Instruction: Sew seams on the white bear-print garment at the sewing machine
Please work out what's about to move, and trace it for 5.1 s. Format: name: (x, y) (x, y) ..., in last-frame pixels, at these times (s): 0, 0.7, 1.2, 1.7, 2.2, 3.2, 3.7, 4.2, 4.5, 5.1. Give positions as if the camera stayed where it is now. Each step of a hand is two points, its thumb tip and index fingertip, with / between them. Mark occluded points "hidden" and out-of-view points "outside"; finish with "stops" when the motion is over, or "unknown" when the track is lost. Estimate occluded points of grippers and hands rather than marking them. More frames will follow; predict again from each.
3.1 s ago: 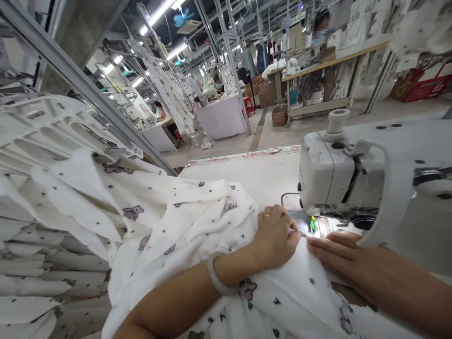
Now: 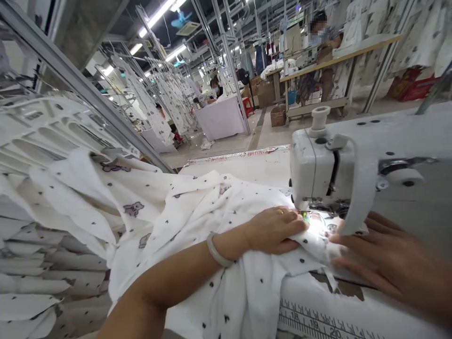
white bear-print garment: (201, 226) (201, 238) (200, 235) (203, 232) (207, 228) (204, 236) (203, 237) (202, 239) (202, 237) (202, 231)
left hand: (303, 243)/(304, 233) (290, 230)/(293, 231) (299, 227)/(302, 225) (300, 219)/(300, 220) (306, 229)/(300, 227) (302, 244)/(309, 241) (305, 260)/(307, 252) (308, 259)/(311, 259) (303, 258)/(307, 262) (305, 243)/(308, 245)
right hand: (335, 262)/(331, 250) (331, 302)/(308, 263) (329, 286)/(313, 263) (316, 263)/(299, 237) (321, 271)/(308, 252) (331, 279)/(317, 276) (345, 284)/(333, 281) (341, 281)/(331, 281) (335, 267)/(314, 250) (343, 269)/(322, 259)

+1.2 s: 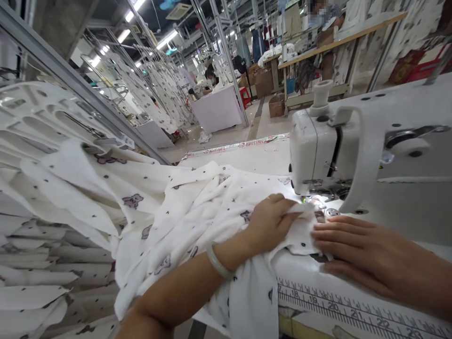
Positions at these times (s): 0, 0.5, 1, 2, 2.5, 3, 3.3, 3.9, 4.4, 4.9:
white bear-print garment: (200, 224) (203, 221) (206, 218) (204, 225) (203, 226) (202, 228) (202, 226) (202, 220) (202, 222) (201, 216)
left hand: (298, 212)/(300, 211) (299, 204)/(298, 206) (305, 214)/(299, 213) (301, 229)/(307, 225) (304, 243)/(306, 236) (307, 242)/(310, 242) (302, 242)/(305, 245) (304, 227)/(306, 229) (300, 243)/(310, 227) (305, 234)/(303, 233)
right hand: (327, 266)/(312, 246) (314, 246)/(298, 222) (319, 252)/(307, 236) (329, 259)/(315, 257) (342, 263)/(330, 261) (339, 260)/(329, 261) (333, 248)/(312, 233) (340, 249)/(320, 241) (328, 249)/(316, 245) (327, 245)/(315, 241)

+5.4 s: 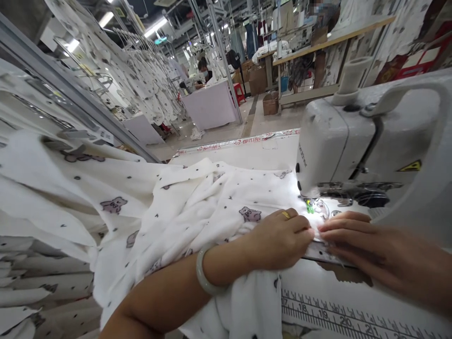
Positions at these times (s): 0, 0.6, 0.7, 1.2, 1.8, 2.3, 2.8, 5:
left hand: (310, 240)/(308, 238) (314, 239)/(303, 242) (312, 235)/(306, 240) (306, 222)/(307, 225) (310, 233)/(306, 235) (308, 236)/(304, 238) (303, 236)/(300, 241) (305, 234)/(309, 232)
right hand: (335, 251)/(316, 241) (336, 258)/(317, 246) (336, 262)/(317, 244) (335, 261)/(315, 242) (336, 256)/(323, 249) (344, 251)/(330, 250) unknown

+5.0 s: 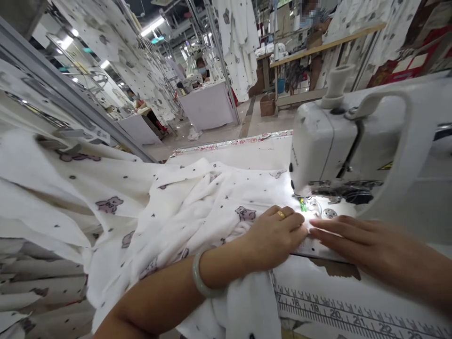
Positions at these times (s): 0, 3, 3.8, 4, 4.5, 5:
white bear-print garment: (192, 224) (186, 230) (178, 231) (174, 234) (170, 237) (166, 239)
left hand: (299, 232)/(303, 231) (246, 199)/(261, 198) (240, 208)/(249, 198) (230, 197)/(240, 197) (233, 205)/(255, 201) (235, 224)/(244, 224)
right hand: (333, 252)/(310, 234) (310, 232)/(303, 228) (245, 217)/(254, 219) (265, 232)/(280, 234) (256, 227)/(265, 221) (263, 236)/(264, 217)

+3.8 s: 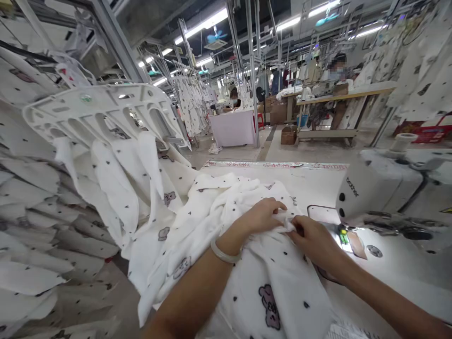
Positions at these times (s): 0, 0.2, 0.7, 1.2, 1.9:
left hand: (278, 223)/(287, 215) (272, 210)/(281, 212) (279, 216)/(299, 218) (289, 232)/(295, 234) (287, 222)/(294, 219)
right hand: (285, 231)/(294, 235) (310, 249)/(325, 254) (305, 240)/(309, 238) (314, 250)/(308, 234) (318, 251)/(312, 235)

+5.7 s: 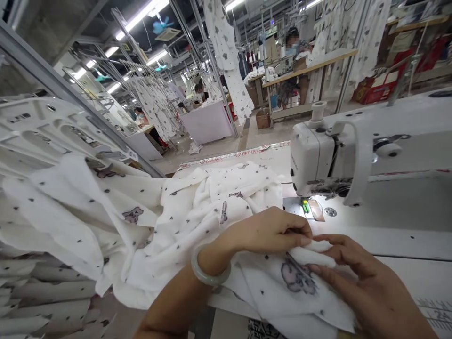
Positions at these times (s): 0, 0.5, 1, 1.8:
left hand: (312, 246)/(308, 251) (314, 253)/(312, 247) (313, 250)/(311, 244) (316, 244)/(317, 245)
right hand: (312, 261)/(319, 266) (313, 251)/(315, 239) (314, 249)/(315, 254) unknown

